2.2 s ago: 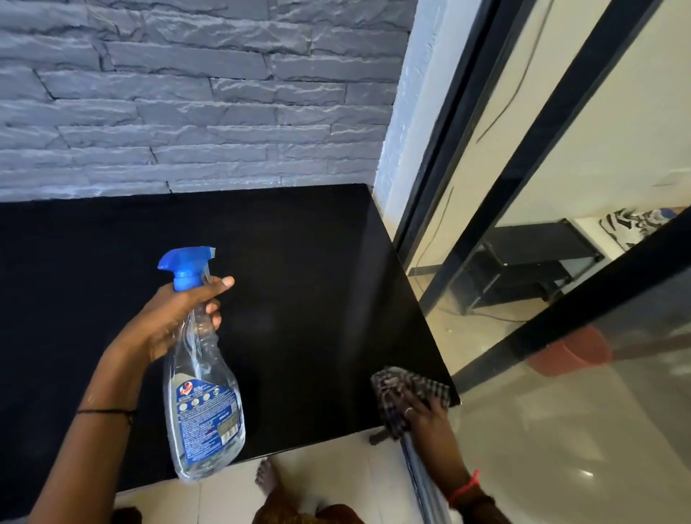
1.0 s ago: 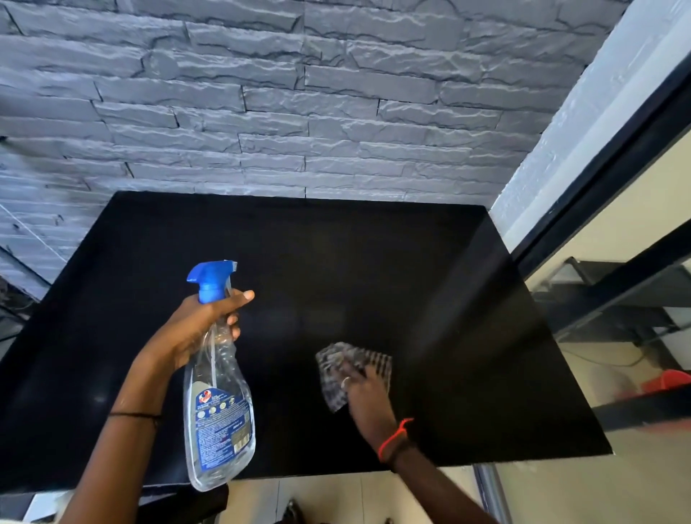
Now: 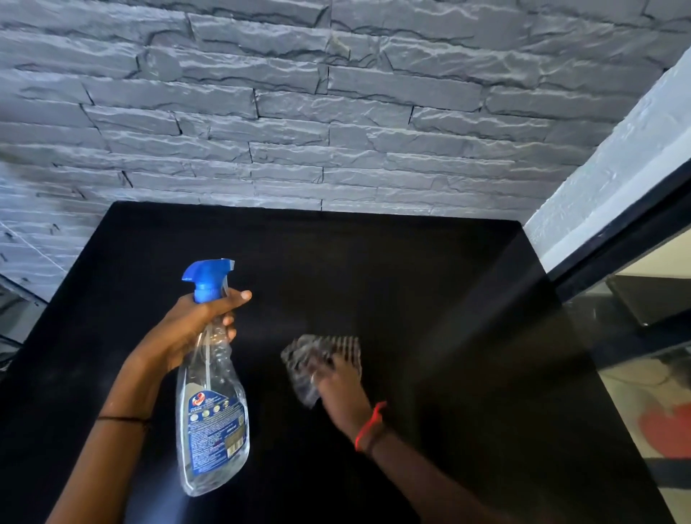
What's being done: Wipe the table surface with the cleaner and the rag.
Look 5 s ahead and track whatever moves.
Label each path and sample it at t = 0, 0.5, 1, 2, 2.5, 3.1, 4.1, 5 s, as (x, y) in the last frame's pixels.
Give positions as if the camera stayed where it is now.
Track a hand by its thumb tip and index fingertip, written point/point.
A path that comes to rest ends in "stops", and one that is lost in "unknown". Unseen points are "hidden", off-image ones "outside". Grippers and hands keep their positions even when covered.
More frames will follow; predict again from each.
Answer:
clear spray bottle with blue nozzle: (212, 389) (218, 345) (228, 323) (185, 339) (116, 381) (63, 439) outside outside
checkered rag: (320, 365) (427, 303) (304, 325) (273, 312) (332, 283) (291, 450) (229, 421) (251, 344)
left hand: (254, 298)/(239, 303) (253, 267)/(240, 276) (258, 252)/(245, 262) (214, 260)/(203, 273) (162, 289)/(154, 297) (114, 330)/(111, 334) outside outside
right hand: (321, 381)/(310, 373) (421, 315)/(413, 300) (306, 347)/(296, 346) (277, 329)/(261, 327) (329, 297)/(321, 293) (290, 472)/(279, 471) (225, 447)/(220, 434) (254, 366)/(244, 355)

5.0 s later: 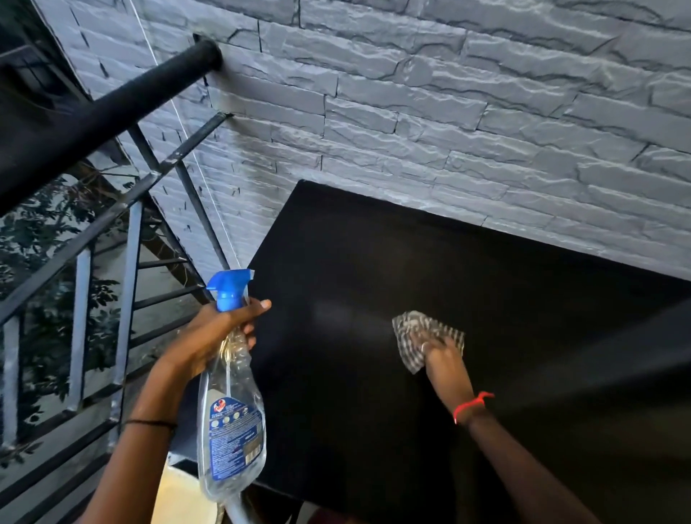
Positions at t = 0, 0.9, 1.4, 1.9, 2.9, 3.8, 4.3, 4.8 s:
clear spray bottle with blue nozzle: (231, 394) (262, 306) (242, 316) (220, 340) (103, 484) outside outside outside
checkered rag: (425, 338) (430, 272) (350, 204) (297, 314) (240, 434) (278, 478) (283, 474) (279, 486)
left hand: (274, 305)/(256, 311) (296, 235)/(285, 240) (271, 245)/(258, 250) (247, 261)/(234, 269) (127, 364)/(110, 385) (28, 521)/outside outside outside
right hand: (431, 359)/(411, 346) (430, 283)/(418, 267) (348, 207)/(346, 208) (304, 329)/(286, 330) (244, 472)/(229, 468) (296, 497)/(256, 474) (282, 496)/(285, 423) (274, 512)/(276, 437)

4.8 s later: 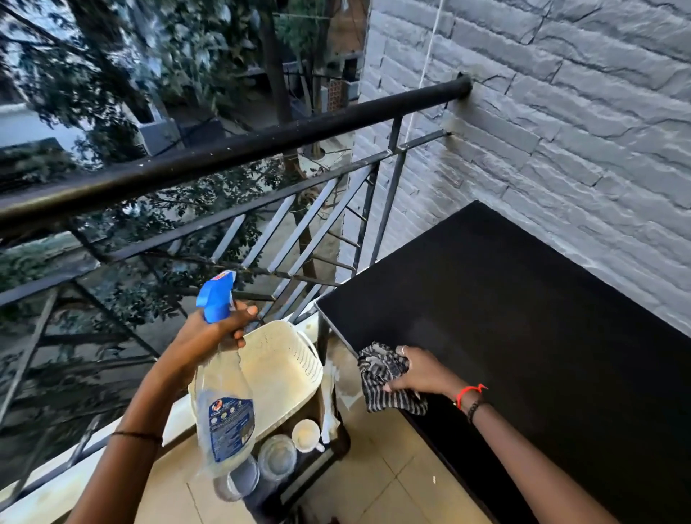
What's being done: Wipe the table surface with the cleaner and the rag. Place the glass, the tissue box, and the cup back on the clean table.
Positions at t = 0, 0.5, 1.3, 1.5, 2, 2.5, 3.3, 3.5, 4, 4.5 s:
clear spray bottle with blue nozzle: (222, 384) (202, 371) (223, 393) (223, 396) (223, 399) (230, 396) stops
checkered rag: (388, 379) (303, 363) (288, 384) (280, 384) stops
clear glass tumbler: (278, 457) (278, 457) (278, 457) (278, 457) (278, 457) (278, 457) (278, 457) (278, 457) (273, 458) (277, 479)
left hand: (257, 311)/(249, 316) (207, 324)/(194, 324) (228, 364)/(212, 367) (230, 369)/(207, 366) (229, 376)/(207, 376) (241, 383)/(204, 379) (246, 473)/(198, 458) (258, 499)/(214, 479) (258, 496)/(230, 460) outside/(231, 473)
right hand: (383, 388)/(396, 351) (288, 356)/(309, 346) (272, 373)/(287, 367) (268, 374)/(282, 362) (289, 372)/(289, 381) (287, 369)/(281, 361) (264, 483)/(289, 430) (269, 495)/(283, 432) (274, 497)/(276, 465) (272, 517)/(282, 454)

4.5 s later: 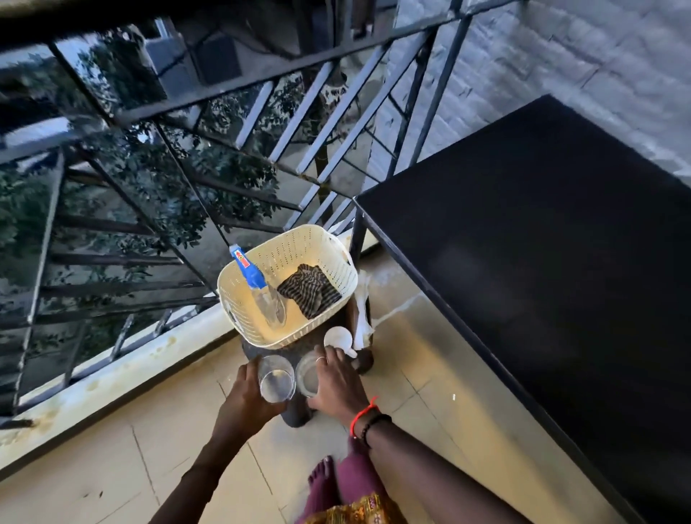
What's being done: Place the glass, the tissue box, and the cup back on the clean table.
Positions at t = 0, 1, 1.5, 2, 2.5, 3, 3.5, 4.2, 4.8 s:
clear glass with diamond pattern: (275, 379) (531, 295) outside outside outside stops
clear glass tumbler: (313, 373) (591, 350) outside outside outside outside stops
left hand: (290, 412)/(266, 364) (568, 332)/(540, 254) outside outside outside outside (563, 281)/(519, 225) (339, 382)/(317, 350) (346, 365)/(328, 344)
right hand: (310, 404)/(319, 350) (601, 365)/(675, 315) outside outside outside outside (618, 278)/(648, 246) (388, 315)/(400, 295) (346, 313)/(365, 309)

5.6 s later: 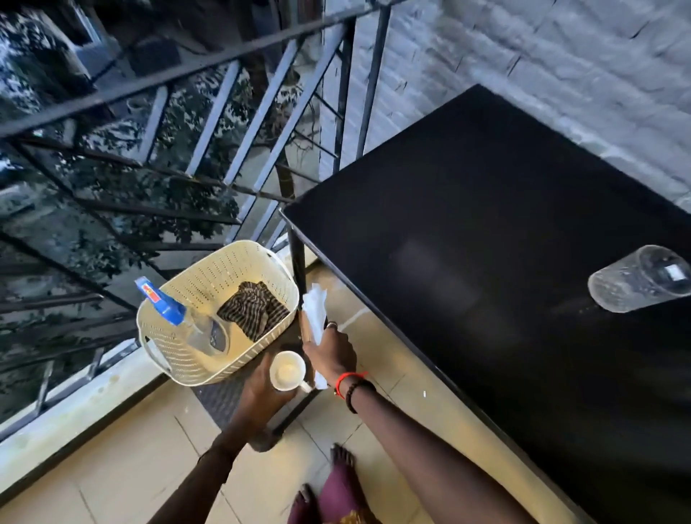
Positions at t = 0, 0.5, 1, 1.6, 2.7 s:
small white cup: (288, 371) (278, 358) (430, 329) (662, 379) (683, 373)
wooden holder with white tissues: (314, 335) (341, 356) (529, 369) outside outside
left hand: (302, 393)/(285, 355) (304, 392)/(275, 338) (454, 381)/(427, 305) outside/(663, 354) outside
right hand: (305, 343)/(320, 339) (329, 358)/(345, 355) (516, 368)/(526, 363) outside outside

